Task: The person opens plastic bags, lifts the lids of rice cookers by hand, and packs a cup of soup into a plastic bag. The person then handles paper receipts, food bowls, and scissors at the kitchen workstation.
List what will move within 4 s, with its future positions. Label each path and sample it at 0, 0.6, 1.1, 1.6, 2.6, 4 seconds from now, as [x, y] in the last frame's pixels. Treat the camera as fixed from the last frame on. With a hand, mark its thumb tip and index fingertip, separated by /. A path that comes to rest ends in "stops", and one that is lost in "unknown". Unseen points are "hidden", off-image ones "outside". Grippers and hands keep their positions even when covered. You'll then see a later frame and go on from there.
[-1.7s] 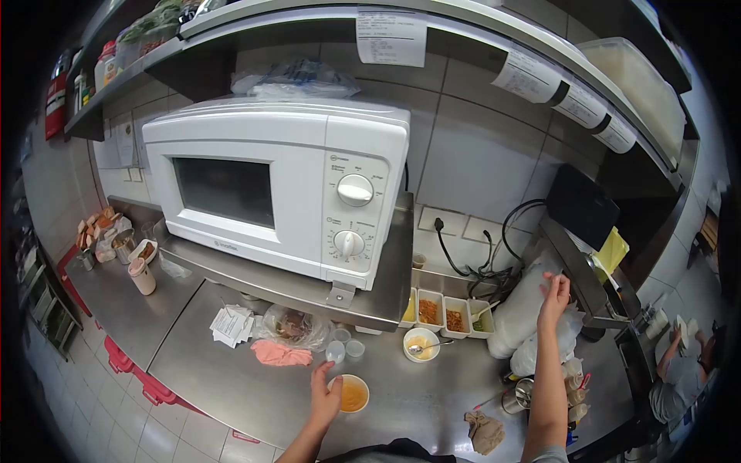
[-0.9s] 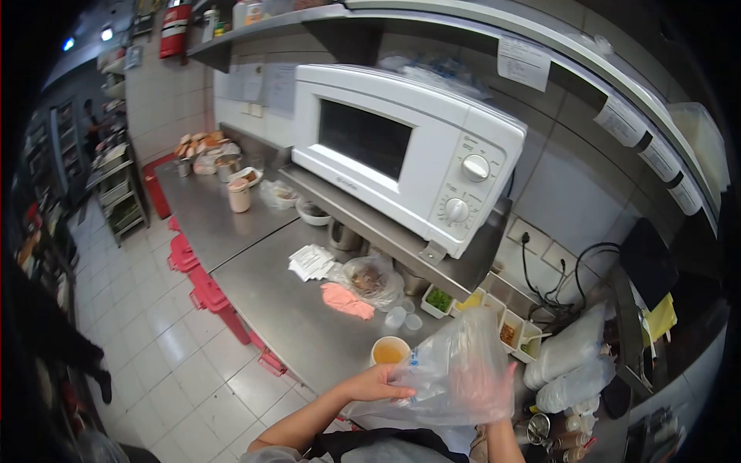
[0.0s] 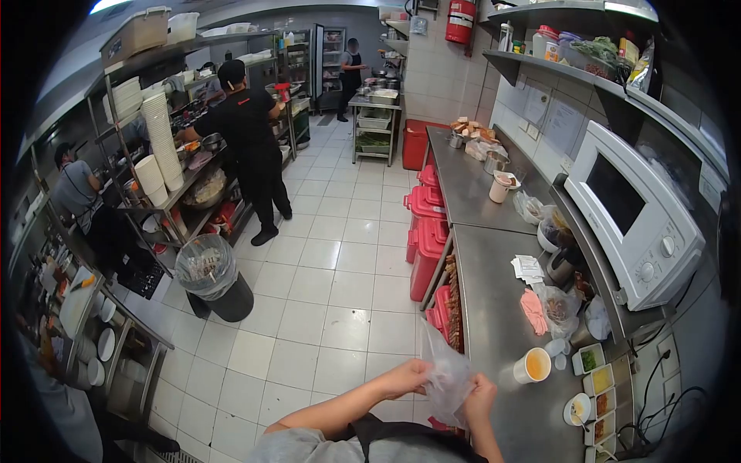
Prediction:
clear plastic bag: [447, 376] [437, 328] [463, 333] [454, 333] [500, 344] [527, 367]
paper cup of orange soup: [534, 366] [534, 366] [534, 366] [534, 366] [540, 364] [514, 367]
left hand: [434, 379]/[444, 375] [403, 305]/[404, 298] [437, 318]/[444, 314] [443, 318]/[444, 316] [476, 340]/[487, 315] [510, 347]/[547, 322]
right hand: [469, 382]/[475, 389] [457, 329]/[458, 312] [461, 337]/[481, 322] [464, 345]/[467, 335] [528, 375]/[550, 349] [501, 377]/[520, 352]

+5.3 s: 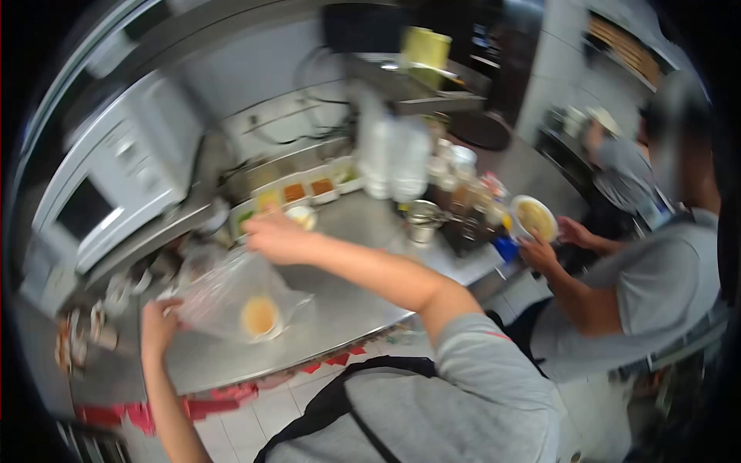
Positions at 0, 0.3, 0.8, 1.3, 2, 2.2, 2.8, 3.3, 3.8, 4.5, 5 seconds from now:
clear plastic bag: [237, 297] [235, 292] [219, 292] stops
left hand: [170, 314]/[178, 302] [162, 306]/[170, 297] [219, 276]/[230, 257] [269, 212]/[270, 213] [261, 199]/[262, 200] [262, 198]/[262, 198] [258, 185]/[255, 184] [309, 163]/[306, 162] [494, 183]/[492, 181] [530, 198]/[529, 195] [536, 180]/[530, 180]
right hand: [262, 247]/[260, 250] [260, 238]/[256, 235] [365, 244]/[367, 243] [351, 175]/[353, 178] [345, 181]/[346, 182] [346, 181]/[351, 180] [342, 166]/[343, 165] [373, 187]/[373, 187] [514, 219]/[511, 218] [543, 207]/[540, 206] [536, 205]/[534, 196]

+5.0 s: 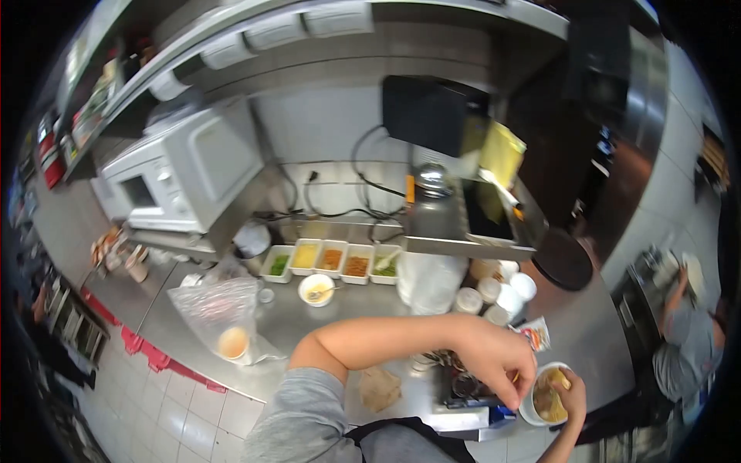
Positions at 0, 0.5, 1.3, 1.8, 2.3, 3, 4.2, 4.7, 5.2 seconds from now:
white paper receipt: [338, 19] [338, 19] [338, 19] hidden hidden [337, 336] [329, 321] [318, 38] [342, 21]
thin red-tipped pen: [385, 352] [385, 352] [385, 352] [385, 352] [387, 351] [383, 337] [382, 345] stops
left hand: [513, 401]/[513, 393] [274, 71]/[268, 57] [205, 75]/[194, 76] [266, 63]/[277, 42] [292, 72]/[315, 45] [333, 355]/[332, 331] [330, 334]/[327, 312] [304, 60]/[305, 40] [322, 38]/[325, 27]
right hand: [555, 386]/[561, 372] [422, 412]/[417, 395] [357, 394]/[362, 377] [368, 389]/[371, 384] [372, 360]/[379, 363] [377, 327]/[391, 333] [379, 343]/[374, 330] [382, 351]/[379, 335] [371, 389]/[370, 372]

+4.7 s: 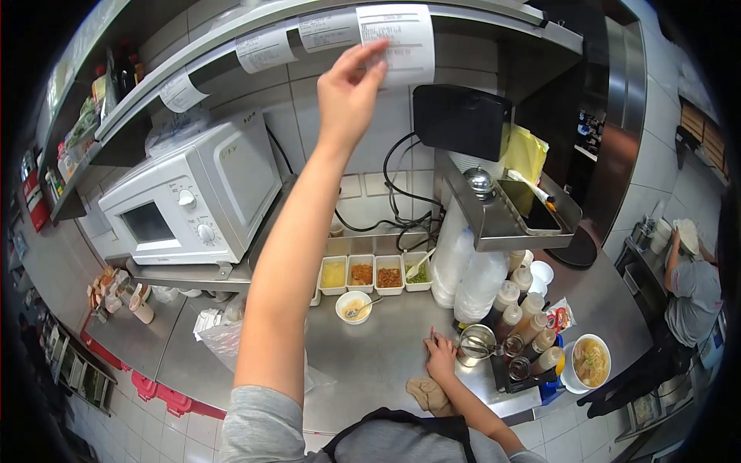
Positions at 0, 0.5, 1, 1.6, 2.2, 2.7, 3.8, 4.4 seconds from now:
white paper receipt: [396, 44] [404, 28] stops
white bowl of noodle soup on a saucer: [589, 362] [589, 362] [589, 362] [593, 356] [602, 321] [602, 294] stops
thin red-tipped pen: [436, 349] [445, 348] [455, 348] stops
left hand: [385, 65]/[384, 44] [394, 44]/[387, 34] [440, 303]/[434, 283] [420, 373]/[423, 360] [417, 393]/[415, 385] [433, 386]/[433, 377] [401, 389]/[402, 378] [239, 349]/[208, 334]
right hand: [432, 355]/[426, 341] [439, 393]/[434, 377] [565, 404]/[562, 401] [575, 385]/[579, 385] [588, 348]/[591, 348] [586, 320]/[587, 316] [607, 242]/[598, 237] [534, 359]/[489, 357]

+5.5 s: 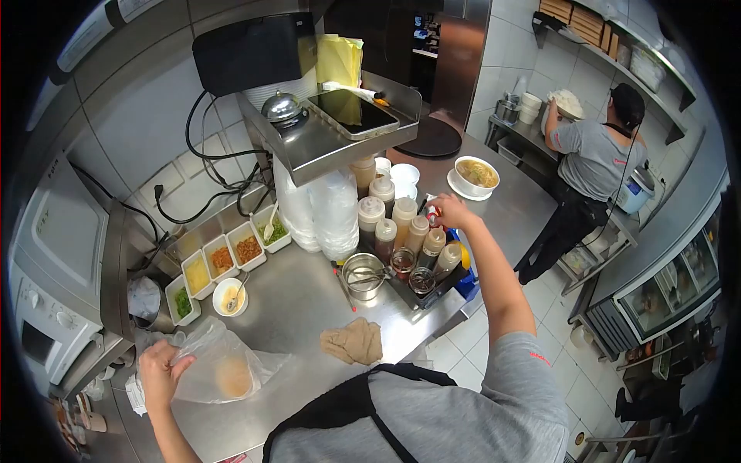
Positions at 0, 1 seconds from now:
red-handled scissors: [433, 211] [384, 307]
left hand: [194, 365]/[174, 358] [173, 383]/[161, 367]
right hand: [438, 223]/[430, 212] [385, 383]/[355, 263]

